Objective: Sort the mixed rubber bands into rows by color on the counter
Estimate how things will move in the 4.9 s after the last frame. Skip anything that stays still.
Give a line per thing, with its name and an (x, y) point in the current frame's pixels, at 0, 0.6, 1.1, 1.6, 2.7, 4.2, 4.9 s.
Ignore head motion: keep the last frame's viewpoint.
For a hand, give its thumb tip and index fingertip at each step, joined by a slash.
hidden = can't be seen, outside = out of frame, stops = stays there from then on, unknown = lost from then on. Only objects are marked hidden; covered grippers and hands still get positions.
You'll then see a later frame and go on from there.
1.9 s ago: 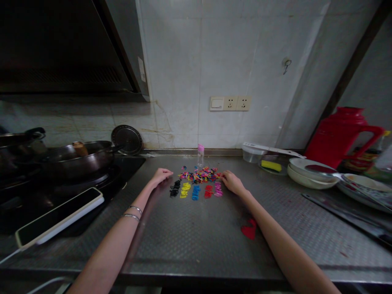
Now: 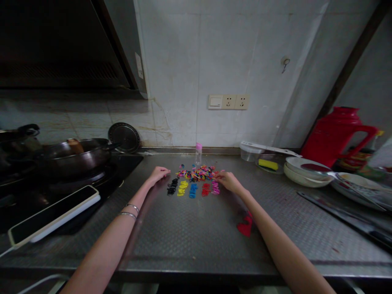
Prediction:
left hand: (172, 171)/(169, 175) (171, 172)/(170, 175) (185, 169)/(185, 170) (213, 178)/(215, 180) (188, 174)/(189, 177) (179, 174)/(179, 176) (172, 172)/(174, 174)
right hand: (216, 179)/(213, 179) (220, 180)/(213, 178) (227, 177)/(220, 175) (228, 178)/(222, 176) (228, 179)/(223, 178) (197, 177)/(192, 177) (186, 179)/(180, 179)

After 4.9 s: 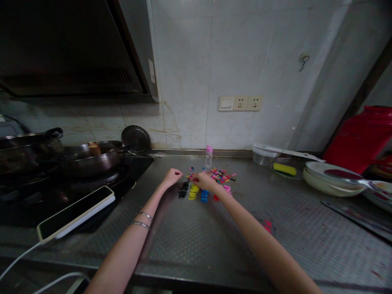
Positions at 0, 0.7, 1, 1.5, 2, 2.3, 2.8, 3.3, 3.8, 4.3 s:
black rubber band: hidden hidden hidden hidden hidden hidden (191, 176) (185, 181) (185, 183) hidden
left hand: (182, 175)/(184, 176) (182, 176)/(184, 177) (183, 176)/(185, 178) (193, 179)/(194, 180) (200, 183)/(201, 183) (201, 179)/(201, 181) (191, 176)/(191, 178) (184, 181)/(185, 183) stops
right hand: (196, 182)/(190, 182) (201, 179)/(195, 177) (207, 181)/(201, 180) (218, 178)/(214, 177) (223, 178)/(218, 177) (223, 178)/(219, 177) (222, 179)/(218, 178) (220, 179)/(216, 179) (215, 181)/(213, 181) (210, 183)/(209, 183)

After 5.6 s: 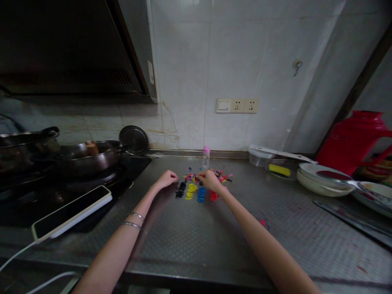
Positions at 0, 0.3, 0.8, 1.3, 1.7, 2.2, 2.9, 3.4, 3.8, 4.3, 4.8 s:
black rubber band: (195, 177) (181, 185) hidden hidden hidden hidden hidden hidden hidden hidden hidden
black rubber band: hidden hidden hidden hidden hidden hidden hidden hidden (203, 176) (207, 174) (184, 182)
left hand: (177, 180)/(179, 181) (177, 180)/(179, 182) (178, 180)/(180, 182) (185, 180)/(185, 180) (187, 179)/(187, 180) (186, 178)/(186, 179) (182, 183)/(182, 184) (180, 182)/(181, 184) stops
right hand: (198, 177)/(197, 180) (182, 185)/(180, 186) (207, 175)/(204, 175) (226, 175)/(224, 175) (226, 176)/(223, 176) (225, 177)/(223, 176) (225, 177)/(223, 176) (213, 180)/(210, 180) (206, 182)/(203, 182) (208, 178)/(206, 177) (186, 185)/(185, 183)

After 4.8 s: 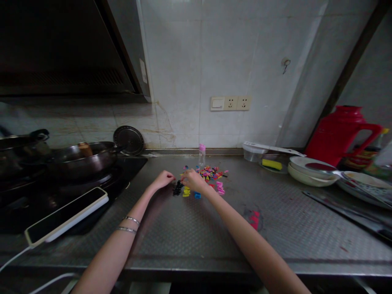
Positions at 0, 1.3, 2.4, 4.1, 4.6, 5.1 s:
left hand: (175, 179)/(175, 182) (198, 181)/(195, 181) (195, 171)/(195, 175) unknown
right hand: (183, 182)/(182, 181) (220, 176)/(217, 176) (222, 177)/(219, 176) (218, 176)/(218, 176) (218, 178)/(218, 179) (217, 185)/(216, 187)

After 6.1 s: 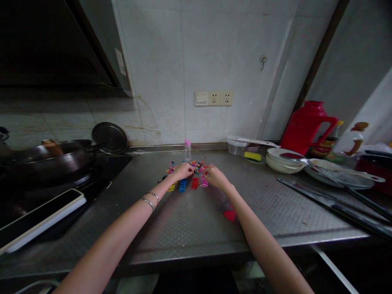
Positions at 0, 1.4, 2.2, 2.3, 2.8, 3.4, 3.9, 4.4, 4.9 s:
left hand: (193, 173)/(193, 176) (165, 169)/(165, 170) (162, 171)/(163, 173) (162, 171)/(163, 173) (162, 171)/(163, 173) (164, 168)/(165, 169) (171, 165)/(170, 167) (170, 165)/(171, 163) (172, 162)/(173, 163)
right hand: (205, 176)/(204, 177) (206, 174)/(204, 174) (194, 174)/(190, 173) (195, 174)/(190, 173) (200, 173)/(195, 171) (203, 173)/(199, 171) (204, 173)/(200, 172) (206, 172)/(202, 171) (210, 171)/(205, 169)

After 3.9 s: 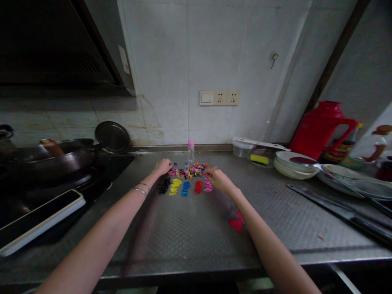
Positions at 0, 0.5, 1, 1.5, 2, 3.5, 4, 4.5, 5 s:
pink rubber band: (172, 166) (172, 165) (176, 163) (210, 179) (207, 180) hidden hidden hidden hidden
black rubber band: hidden hidden hidden (214, 171) (214, 172) (209, 172) (194, 169) (166, 179) hidden
left hand: (173, 166)/(172, 168) (172, 166)/(173, 164) (175, 164)/(176, 164) (210, 180)/(212, 181) (189, 172)/(190, 175) (160, 170)/(162, 171) stops
right hand: (208, 176)/(203, 175) (210, 175)/(206, 174) (214, 174)/(209, 172) (220, 174)/(215, 172) (220, 175)/(217, 172) (213, 175)/(207, 173) (195, 173)/(190, 171) (171, 181)/(165, 178) (212, 178)/(207, 179)

